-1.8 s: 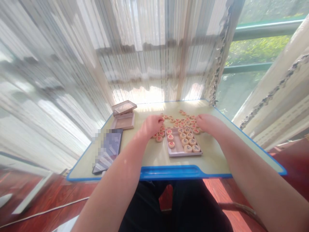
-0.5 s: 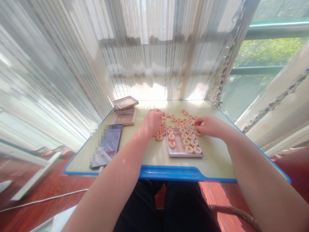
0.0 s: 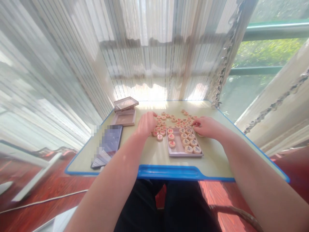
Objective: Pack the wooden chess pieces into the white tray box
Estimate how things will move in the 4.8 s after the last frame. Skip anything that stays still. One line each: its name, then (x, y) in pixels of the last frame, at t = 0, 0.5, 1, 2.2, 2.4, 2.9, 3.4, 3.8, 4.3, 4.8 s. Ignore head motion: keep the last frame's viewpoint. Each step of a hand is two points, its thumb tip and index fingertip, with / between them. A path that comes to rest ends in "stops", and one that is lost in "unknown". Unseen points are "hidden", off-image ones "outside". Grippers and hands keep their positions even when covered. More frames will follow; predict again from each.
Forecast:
left hand: (153, 121)/(156, 117) (154, 121)/(157, 121) (159, 120)/(161, 122) (161, 120)/(158, 121) (161, 120)/(159, 121) (157, 118)/(156, 113) (155, 118)/(154, 118) (146, 125)/(149, 125) (150, 129)/(150, 127) unknown

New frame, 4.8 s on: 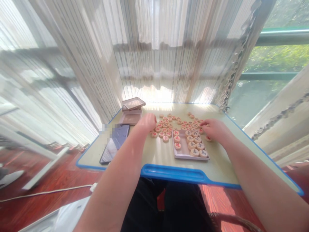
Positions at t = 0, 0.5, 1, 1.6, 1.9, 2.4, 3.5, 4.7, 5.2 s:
right hand: (204, 127)/(200, 127) (205, 126)/(201, 126) (205, 126)/(200, 126) (201, 130)/(198, 130) (205, 131)/(200, 128) (211, 130)/(206, 126) (206, 128)/(203, 125) (201, 132)/(201, 132) (183, 144)/(182, 140)

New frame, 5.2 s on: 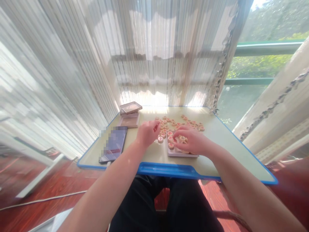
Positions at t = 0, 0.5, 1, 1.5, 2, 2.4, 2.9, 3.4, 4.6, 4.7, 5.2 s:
round wooden chess piece with red character: hidden hidden hidden hidden hidden hidden hidden hidden (186, 119) (193, 115) (182, 133)
left hand: (158, 125)/(159, 126) (160, 128)/(160, 131) (160, 127)/(162, 130) (160, 127)/(162, 130) (160, 127)/(162, 130) (159, 128)/(160, 130) (157, 127)/(158, 129) (156, 127)/(157, 129) (159, 130)/(157, 133) (160, 131)/(158, 134) (161, 132)/(159, 134)
right hand: (175, 142)/(174, 140) (173, 145)/(172, 142) (171, 145)/(170, 143) (172, 146)/(171, 143) (171, 145)/(172, 143) (189, 122)/(186, 122) (188, 126)/(185, 127) (193, 128)/(190, 127) (193, 121)/(186, 121) (196, 119)/(190, 116) (186, 136)/(182, 131)

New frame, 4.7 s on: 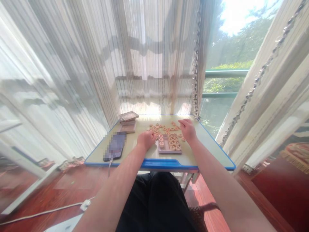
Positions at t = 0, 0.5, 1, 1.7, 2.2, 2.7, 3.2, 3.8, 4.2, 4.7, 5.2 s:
round wooden chess piece with red character: (179, 121) (170, 135) (161, 146) stops
left hand: (154, 135)/(152, 137) (154, 135)/(153, 137) (154, 135)/(153, 137) (154, 135)/(153, 138) (154, 135)/(153, 137) (153, 135)/(152, 137) (153, 135)/(153, 137) (153, 134)/(152, 137) (152, 134)/(152, 136) (151, 133)/(151, 136) (149, 132)/(149, 129)
right hand: (182, 124)/(177, 122) (172, 136)/(170, 133) (163, 148)/(161, 147) (167, 149)/(162, 150) (167, 148)/(162, 149) (167, 148)/(163, 150) (167, 148)/(164, 151) (167, 146)/(165, 148) (169, 146)/(167, 149) (178, 141)/(177, 137) (191, 142)/(191, 135)

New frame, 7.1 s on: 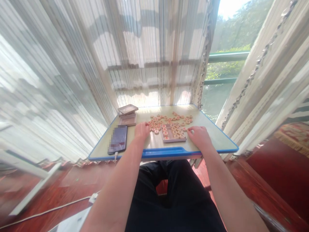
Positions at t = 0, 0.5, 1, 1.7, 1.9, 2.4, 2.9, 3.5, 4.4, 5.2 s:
left hand: (146, 127)/(149, 127) (148, 126)/(149, 126) (148, 126)/(149, 127) (148, 126)/(149, 127) (148, 126)/(148, 127) (149, 126)/(149, 127) (148, 126)/(149, 127) (148, 124)/(148, 125) (156, 118)/(155, 119) (161, 116)/(161, 115)
right hand: (189, 131)/(188, 131) (190, 130)/(189, 128) (173, 135)/(172, 132) (167, 139)/(165, 139) (168, 139)/(166, 139) (167, 140)/(165, 139) (168, 140)/(165, 140) (169, 141)/(165, 141) (174, 115)/(172, 112) (172, 119)/(170, 117)

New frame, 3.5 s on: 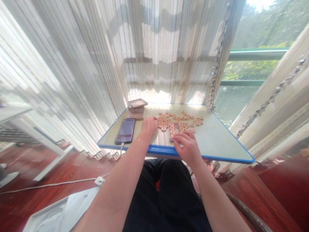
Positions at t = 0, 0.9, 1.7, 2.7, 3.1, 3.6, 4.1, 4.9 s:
round wooden chess piece with red character: hidden hidden (170, 115) (179, 117) (177, 124) (176, 128) stops
left hand: (155, 121)/(156, 121) (164, 115)/(163, 117) (170, 115)/(170, 114) (179, 117)/(178, 117) (170, 115)/(171, 115) (171, 116)/(173, 117) stops
right hand: (175, 141)/(172, 140) (184, 115)/(182, 112) (181, 119)/(179, 117) (180, 120)/(178, 117) (178, 124)/(177, 123) (177, 128)/(176, 128) stops

